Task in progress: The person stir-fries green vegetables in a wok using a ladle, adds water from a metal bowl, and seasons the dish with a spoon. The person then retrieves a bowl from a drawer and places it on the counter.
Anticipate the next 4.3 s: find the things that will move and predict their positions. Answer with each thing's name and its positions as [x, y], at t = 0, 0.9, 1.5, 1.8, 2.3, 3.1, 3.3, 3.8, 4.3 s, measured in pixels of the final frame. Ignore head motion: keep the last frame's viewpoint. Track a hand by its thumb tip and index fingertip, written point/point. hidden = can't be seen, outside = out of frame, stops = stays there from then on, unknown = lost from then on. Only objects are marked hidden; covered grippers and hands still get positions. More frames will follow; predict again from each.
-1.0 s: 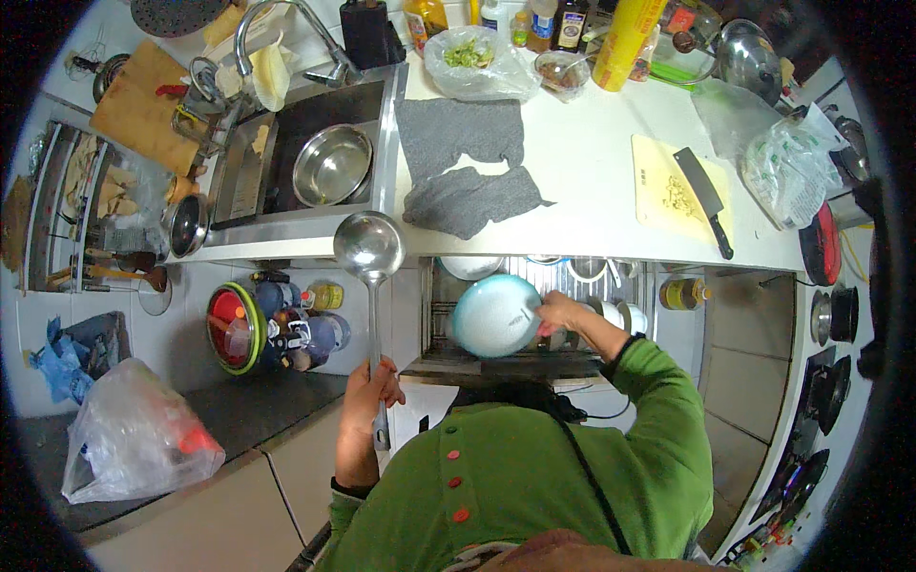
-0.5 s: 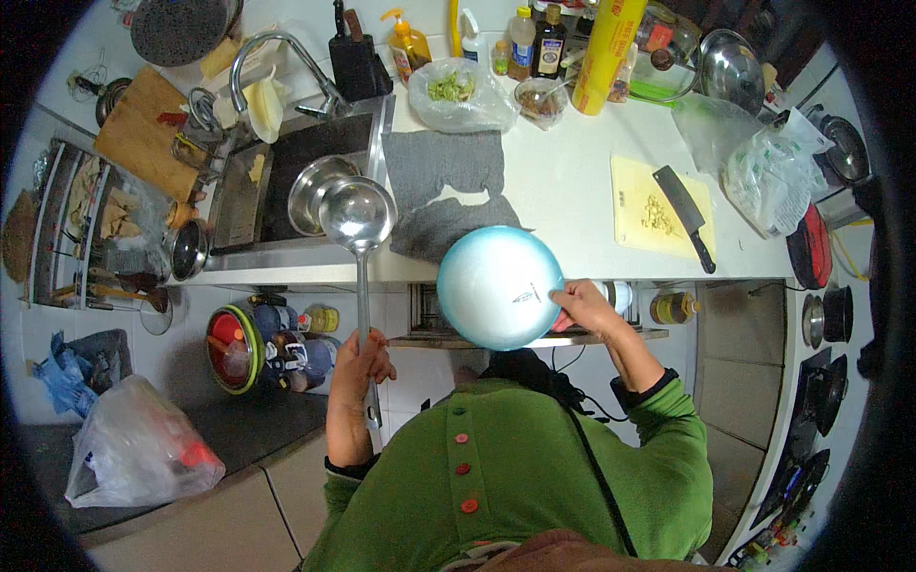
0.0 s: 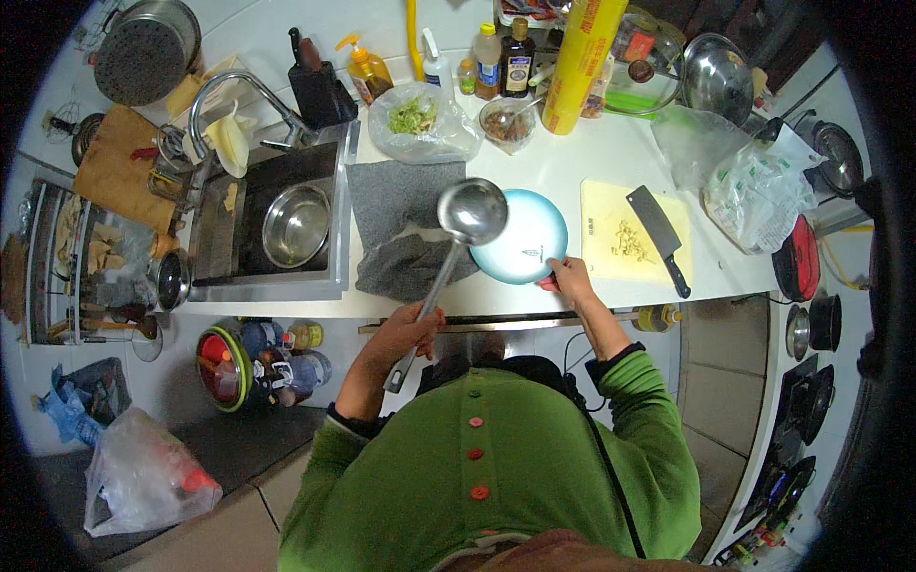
steel ladle: [449, 263] [485, 245] [494, 223] stops
blue and white bowl: [518, 237] [516, 216] stops
left hand: [439, 311]/[439, 324] [462, 260]/[467, 273] [445, 226]/[444, 222] [519, 250]/[522, 246] [652, 324]/[653, 321] [757, 262]/[753, 260] [773, 235]/[769, 223] [779, 210]/[785, 186] [773, 207]/[772, 201]
right hand: [551, 260]/[545, 266] [561, 249]/[554, 251] [637, 251]/[629, 244] unknown

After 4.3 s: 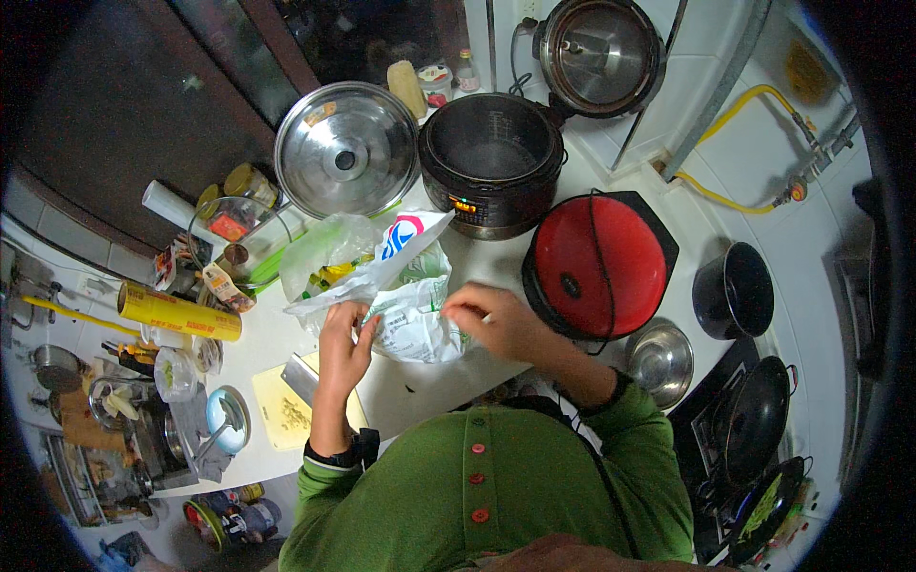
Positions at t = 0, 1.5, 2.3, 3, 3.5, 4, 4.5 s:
white printed noodle bag: [398, 293] [398, 306] [430, 305] [425, 317] [350, 244] [328, 186] [373, 105]
left hand: [375, 321]/[364, 317] [388, 364]/[385, 342] [379, 350]/[393, 352] [336, 357]/[375, 333] [293, 324]/[314, 304] [280, 237]/[307, 214] [303, 184]/[327, 164]
right hand: [460, 311]/[453, 305] [424, 320]/[429, 306] [462, 350]/[466, 342] [427, 341]/[426, 330] [371, 302]/[366, 287] [357, 214]/[346, 183] [381, 78]/[374, 89]

